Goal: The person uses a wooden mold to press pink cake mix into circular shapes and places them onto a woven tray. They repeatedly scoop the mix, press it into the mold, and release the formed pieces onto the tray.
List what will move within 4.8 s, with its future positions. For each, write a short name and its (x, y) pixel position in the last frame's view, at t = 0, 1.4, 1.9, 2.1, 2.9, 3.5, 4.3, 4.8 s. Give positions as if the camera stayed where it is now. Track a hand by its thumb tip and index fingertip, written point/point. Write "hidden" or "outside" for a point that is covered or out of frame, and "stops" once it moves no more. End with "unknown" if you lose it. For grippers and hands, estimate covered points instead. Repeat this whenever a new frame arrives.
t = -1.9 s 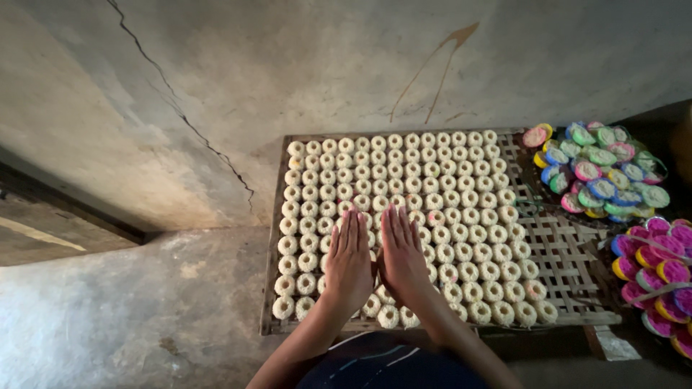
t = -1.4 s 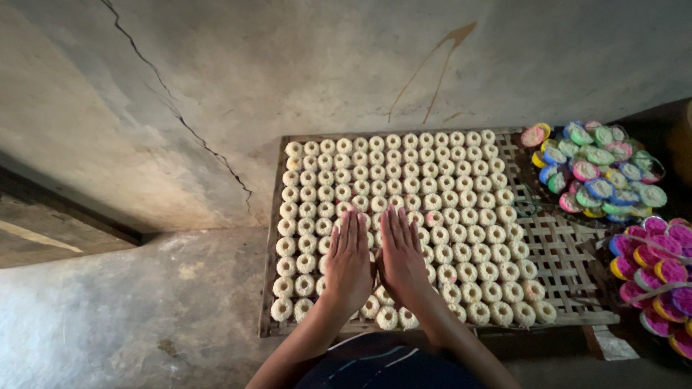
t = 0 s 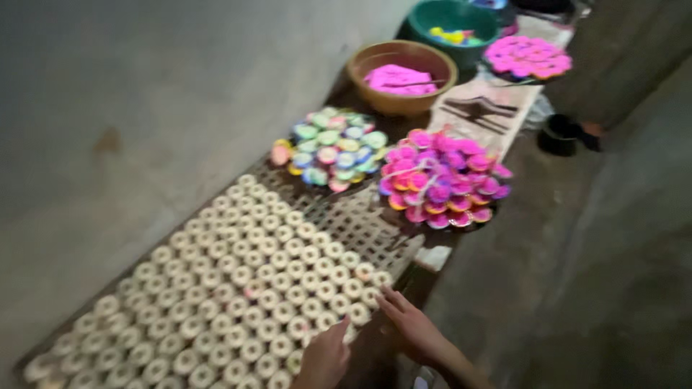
yellow plastic mold cup: hidden hidden hidden hidden (473, 22) (541, 45) (510, 56) (519, 41)
left hand: (343, 344)/(346, 317) (507, 94)/(501, 84) (512, 70)/(492, 62) (483, 59)/(462, 77) (481, 66)/(465, 82) (521, 73)/(516, 75) (517, 75)/(509, 77) (509, 88)/(504, 91)
right hand: (386, 331)/(379, 299) (495, 106)/(486, 89) (495, 35)/(489, 30) (474, 43)/(466, 34) (467, 41)/(457, 29) (540, 62)/(526, 53) (503, 63)/(499, 58) (508, 70)/(506, 71)

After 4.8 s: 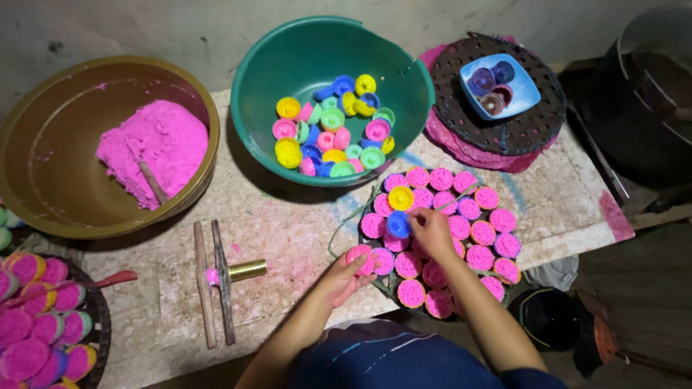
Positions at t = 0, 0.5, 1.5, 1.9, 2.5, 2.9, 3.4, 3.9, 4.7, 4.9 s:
pink plastic mold cup: (360, 259) (388, 253) (418, 275) (420, 272) (423, 270) stops
pink plastic mold cup: hidden hidden hidden hidden hidden hidden (359, 124) (425, 259) (444, 178) (438, 169)
green plastic mold cup: hidden hidden hidden hidden hidden (339, 120) (357, 171) (383, 248) stops
left hand: (363, 255)/(370, 249) (376, 236)/(391, 237) (394, 244)/(386, 239) (390, 239)/(382, 237) (343, 235)/(338, 231) (343, 215)/(340, 210) (348, 198)/(351, 189) (379, 247)/(389, 233) (383, 241)/(385, 231) (377, 239)/(380, 229)
right hand: (409, 218)/(409, 216) (392, 243)/(387, 234) (428, 267)/(429, 259) (429, 249)/(431, 238) (328, 148)/(325, 128) (333, 150)/(334, 129) (357, 140)/(360, 122) (421, 280)/(415, 241) (447, 171)/(452, 171) (446, 162)/(447, 159)

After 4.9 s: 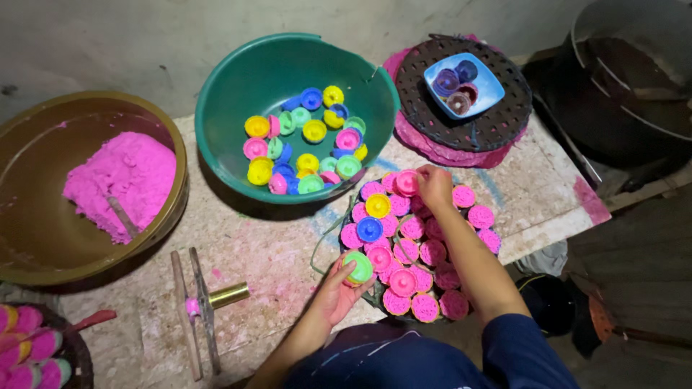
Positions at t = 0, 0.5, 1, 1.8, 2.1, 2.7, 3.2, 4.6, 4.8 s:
green plastic mold cup: (357, 267) (362, 262) (366, 265) (357, 269) (358, 265) (409, 268) (420, 242) (435, 297) (435, 297)
yellow plastic mold cup: hidden hidden hidden hidden hidden (400, 269) (410, 244) (425, 261) (419, 259)
left hand: (350, 261)/(355, 249) (356, 259)/(360, 247) (358, 262)/(362, 250) (351, 264)/(354, 251) (349, 259)/(357, 249) (383, 258)/(401, 262) (389, 270)/(390, 260) (412, 308)/(418, 297) (399, 298)/(404, 288)
right hand: (418, 172)/(419, 169) (423, 207)/(426, 198) (399, 240)/(404, 241) (384, 237)/(397, 211) (395, 225)/(409, 191) (413, 263)/(409, 259) (426, 239)/(427, 234) (430, 256)/(428, 247) (422, 261)/(420, 246)

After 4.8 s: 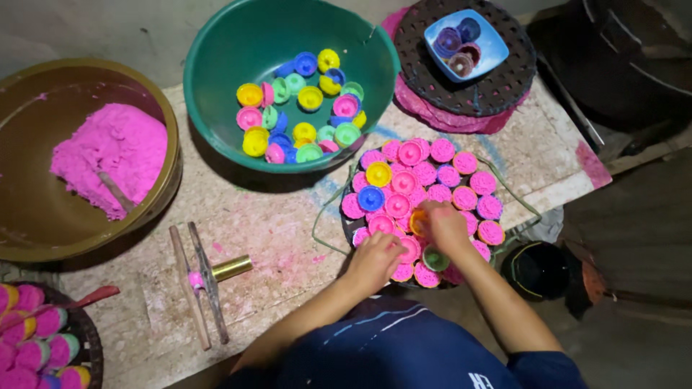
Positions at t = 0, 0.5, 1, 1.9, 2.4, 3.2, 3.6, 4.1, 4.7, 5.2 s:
green plastic mold cup: hidden hidden hidden (323, 162) (331, 158) (426, 187) (432, 141) stops
yellow plastic mold cup: hidden hidden hidden hidden (320, 145) (354, 220) (361, 227) (399, 224) (438, 165) (431, 192)
pink plastic mold cup: hidden hidden hidden hidden hidden hidden hidden (391, 240) (380, 231) (410, 221)
left hand: (401, 261)/(405, 251) (388, 251)/(392, 240) (386, 231)/(388, 227) (350, 215)/(352, 204) (329, 206)/(329, 193) (334, 212)/(353, 200) (346, 213)/(374, 210) (384, 209)/(396, 207) (376, 212)/(384, 206) (423, 234)/(406, 190)
right hand: (423, 225)/(420, 210) (418, 223)/(416, 214) (406, 214)/(401, 204) (313, 171)/(302, 148) (323, 165)/(306, 148) (430, 172)/(427, 171) (441, 139)/(445, 135) (407, 215)/(400, 208) (449, 165)/(448, 156) (441, 196)/(440, 188)

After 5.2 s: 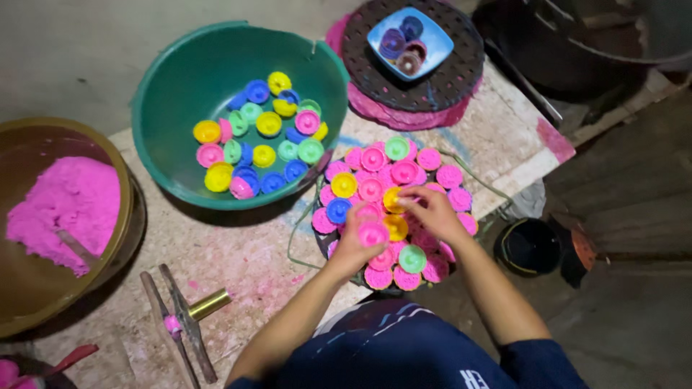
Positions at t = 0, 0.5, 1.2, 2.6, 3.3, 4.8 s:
pink plastic mold cup: (373, 234) (435, 252) (432, 234) hidden hidden (425, 221)
pink plastic mold cup: hidden hidden hidden (296, 230) (375, 259) (439, 245)
blue plastic mold cup: hidden hidden hidden (246, 200) (363, 264) (425, 192)
blue plastic mold cup: hidden hidden hidden (249, 196) hidden (421, 195)
blue plastic mold cup: hidden hidden hidden (257, 185) hidden (419, 197)
left hand: (388, 247)/(366, 203) (415, 280)/(415, 243) (407, 291)/(412, 252) (249, 198)/(245, 175) (360, 241)/(379, 237) (370, 229)/(381, 224)
right hand: (402, 204)/(401, 196) (442, 241)/(442, 235) (430, 237)/(433, 221) (285, 237)/(261, 208) (368, 280)/(366, 243) (432, 189)/(433, 180)

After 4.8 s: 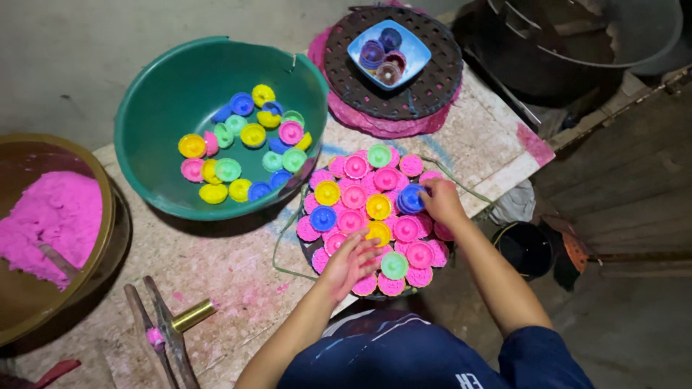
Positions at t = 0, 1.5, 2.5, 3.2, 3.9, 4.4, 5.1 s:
blue plastic mold cup: (409, 201) (428, 176) stops
blue plastic mold cup: (405, 203) (412, 154) stops
green plastic mold cup: hidden hidden hidden (377, 123) (446, 184) (455, 174) (455, 174)
pink plastic mold cup: (210, 143) (210, 143) (210, 143) (378, 116) (456, 181) (446, 196) (446, 196)
yellow plastic mold cup: hidden hidden hidden (224, 140) (325, 224) (392, 235) (453, 222)
left hand: (355, 237)/(367, 232) (313, 254)/(324, 246) (206, 158)/(202, 143) (216, 149)/(222, 121) (325, 231)/(331, 203) (385, 246)/(396, 218) (431, 261)/(429, 222)
right hand: (420, 195)/(420, 186) (415, 209)/(417, 204) (226, 136)/(238, 116) (388, 122)/(380, 113) (464, 184)/(464, 180) (461, 201)/(467, 194) (463, 220)/(463, 213)

